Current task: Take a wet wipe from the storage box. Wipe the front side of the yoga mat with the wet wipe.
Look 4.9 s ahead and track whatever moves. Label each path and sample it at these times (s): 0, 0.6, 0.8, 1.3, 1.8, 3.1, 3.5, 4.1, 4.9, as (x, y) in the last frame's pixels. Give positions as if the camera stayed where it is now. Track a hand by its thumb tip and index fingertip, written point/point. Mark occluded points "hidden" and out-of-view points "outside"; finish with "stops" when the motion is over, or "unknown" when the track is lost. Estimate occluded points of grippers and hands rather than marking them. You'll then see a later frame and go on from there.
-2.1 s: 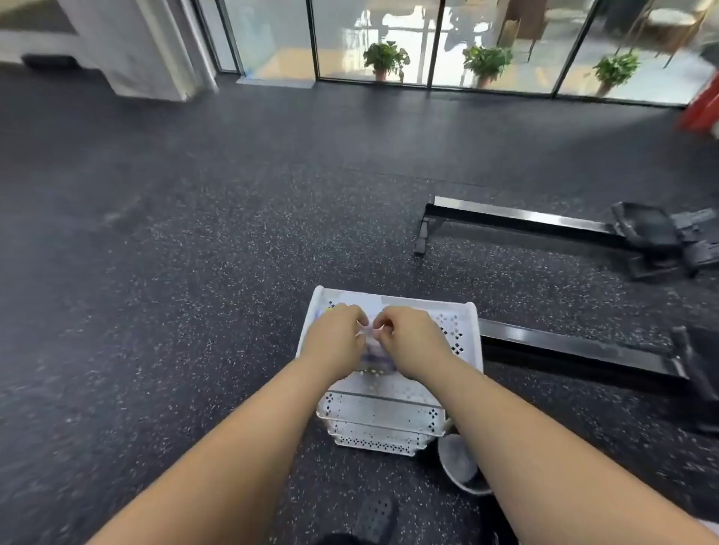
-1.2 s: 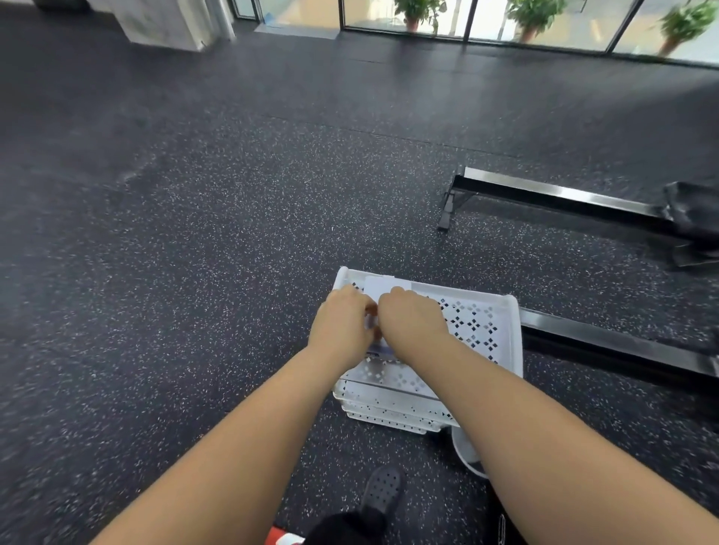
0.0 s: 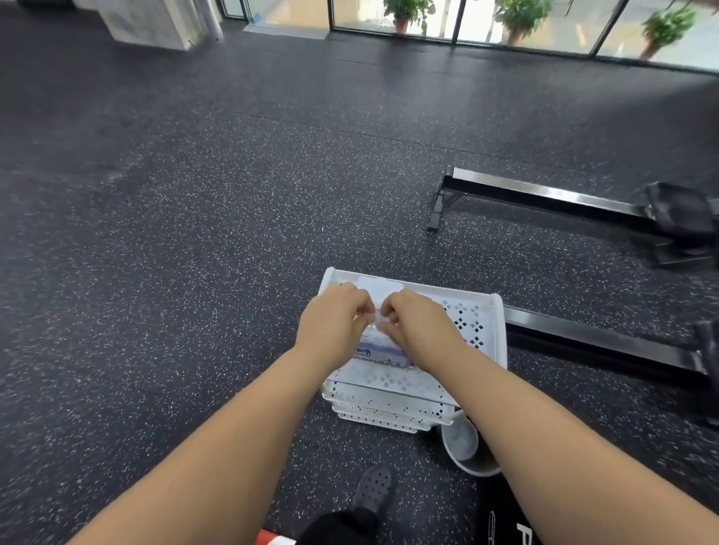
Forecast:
white wet wipe: (379, 318) (373, 314) (375, 313) (374, 310) (391, 307) (557, 315) (712, 436) outside outside
left hand: (370, 313)/(370, 315) (378, 318)/(369, 311) (379, 314)/(371, 302) (368, 301)/(357, 310) (375, 302)/(362, 304) (535, 300)/(528, 299) (713, 406)/(697, 406) outside outside
right hand: (378, 321)/(384, 312) (378, 309)/(385, 309) (381, 304)/(385, 307) (378, 310)/(384, 312) (378, 309)/(386, 282) (552, 308)/(565, 297) outside outside outside

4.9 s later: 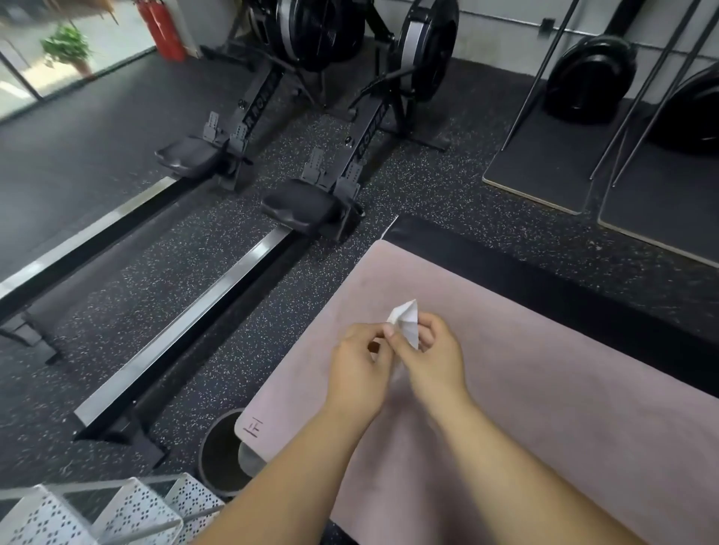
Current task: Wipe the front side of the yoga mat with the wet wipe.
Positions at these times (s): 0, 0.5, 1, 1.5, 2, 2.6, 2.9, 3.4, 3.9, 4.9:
white wet wipe: (404, 323) (389, 339) (396, 348) (388, 298) (366, 299) (371, 290) (384, 269) (350, 295) (384, 252) (361, 263)
left hand: (389, 335)/(398, 330) (371, 355)/(383, 343) (354, 364)/(362, 352) (342, 339)/(350, 330) (346, 331)/(353, 321) stops
right hand: (388, 328)/(404, 320) (390, 335)/(390, 333) (404, 339)/(406, 334) (392, 294)/(391, 290) (375, 299)/(369, 294) (377, 293)/(373, 293) (395, 273)/(388, 276) (356, 299)/(350, 295) (390, 256)/(385, 246) (368, 263)/(363, 265)

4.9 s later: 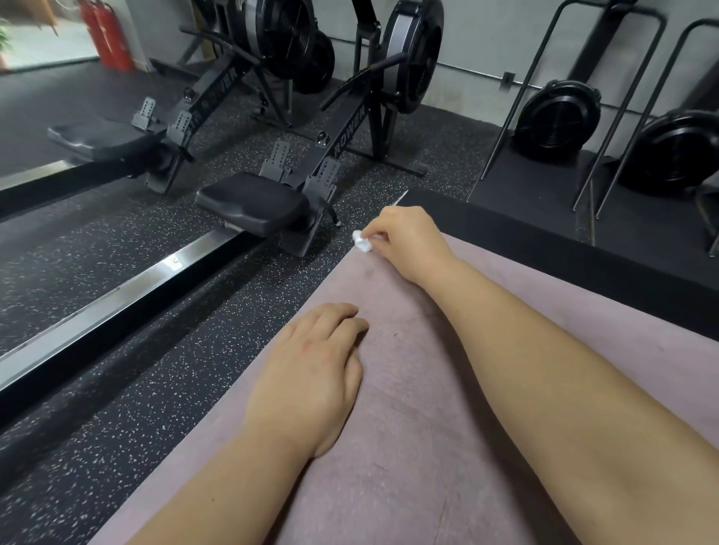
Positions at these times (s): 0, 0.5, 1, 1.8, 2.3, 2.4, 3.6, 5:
white wet wipe: (363, 240) (378, 238) (436, 228) (438, 234) (325, 286) (340, 278) (465, 245) (390, 248)
left hand: (351, 354)/(362, 331) (349, 354)/(360, 329) (349, 354)/(361, 331) (350, 353)/(360, 329) (349, 355)/(360, 331) (349, 354)/(359, 330) (348, 353)/(358, 329) (344, 362)/(346, 356)
right hand: (377, 240)/(366, 243) (388, 243)/(378, 241) (450, 239)/(443, 233) (453, 247)/(442, 243) (338, 294)/(326, 292) (352, 288)/(341, 285) (482, 254)/(474, 248) (407, 261)/(396, 253)

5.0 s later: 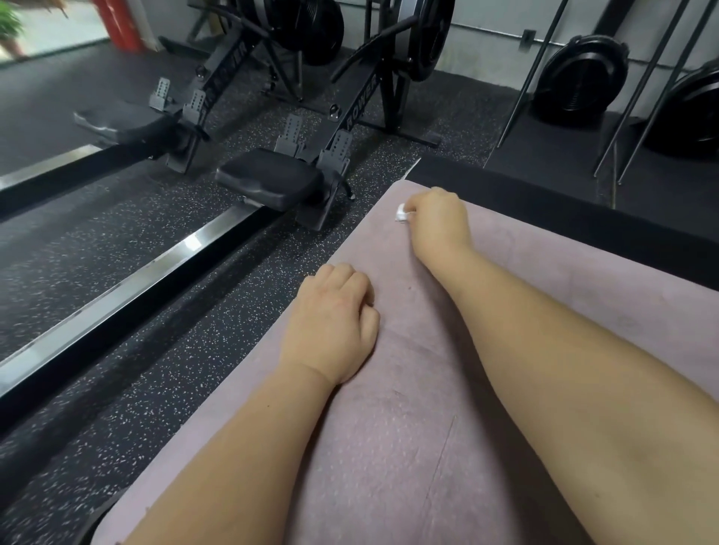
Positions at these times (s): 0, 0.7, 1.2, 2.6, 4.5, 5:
white wet wipe: (403, 212) (362, 241) (360, 254) (329, 299) (221, 410) (186, 509)
left hand: (363, 310)/(364, 306) (270, 347)/(270, 326) (258, 379)/(240, 364) (243, 389)/(242, 363) (110, 488)/(137, 508) (116, 471)/(126, 522)
right hand: (419, 224)/(408, 217) (374, 254)/(363, 247) (377, 259)/(368, 259) (349, 316)/(335, 309) (240, 416)/(229, 403) outside/(207, 542)

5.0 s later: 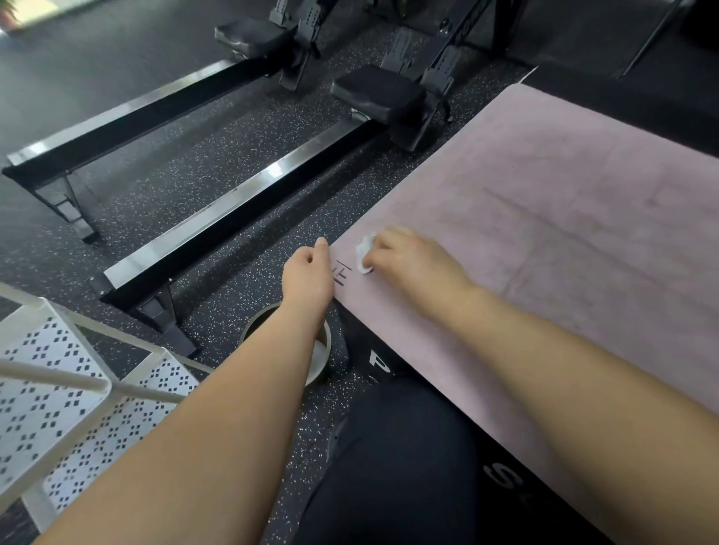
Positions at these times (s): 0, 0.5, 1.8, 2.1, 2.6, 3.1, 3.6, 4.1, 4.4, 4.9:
white wet wipe: (365, 253) (369, 273) (436, 246) (391, 312) (414, 292) (426, 291) (459, 262) (420, 326) (457, 256) (408, 339)
left hand: (317, 239)/(322, 268) (344, 242)/(336, 258) (379, 259)/(378, 244) (378, 261)/(380, 246) (379, 261)/(381, 247) (377, 261)/(381, 246) (407, 254)/(419, 243) (414, 252)/(425, 242) stops
right hand: (376, 276)/(373, 275) (379, 299)/(369, 298) (440, 282)/(433, 276) (406, 347)/(398, 339) (421, 330)/(414, 325) (441, 315)/(435, 310) (472, 272)/(473, 273) (446, 346)/(435, 342) (476, 272)/(466, 265) (435, 365)/(421, 359)

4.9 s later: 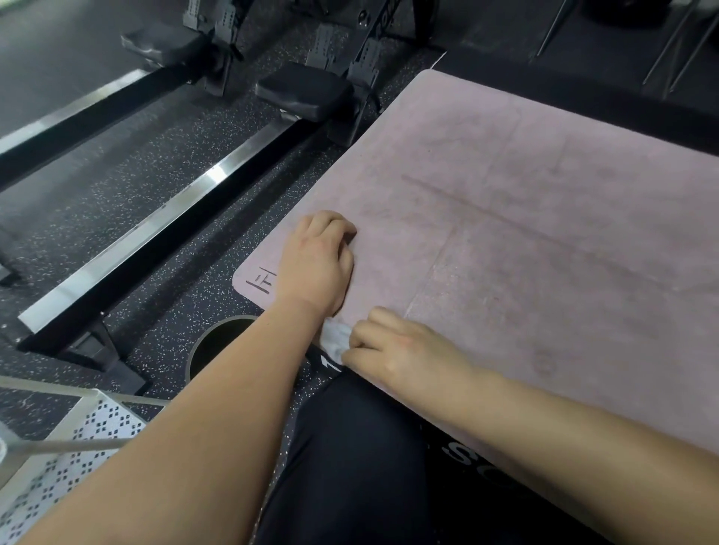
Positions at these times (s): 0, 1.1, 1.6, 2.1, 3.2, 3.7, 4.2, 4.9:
white wet wipe: (335, 338) (414, 176) (375, 206) (368, 196) hidden (463, 116) (426, 129) (483, 115)
left hand: (339, 248)/(349, 236) (344, 244)/(347, 236) (343, 191)/(355, 171) (354, 195)/(358, 172) (401, 169)/(406, 151) (402, 172)/(414, 159) (403, 172)/(413, 160) (420, 155)/(423, 151)
right hand: (363, 360)/(351, 356) (425, 181)/(424, 180) (387, 207)/(381, 209) (371, 197)/(369, 203) (421, 173)/(417, 177) (478, 128)/(473, 128) (443, 134)/(433, 132) (502, 124)/(489, 120)

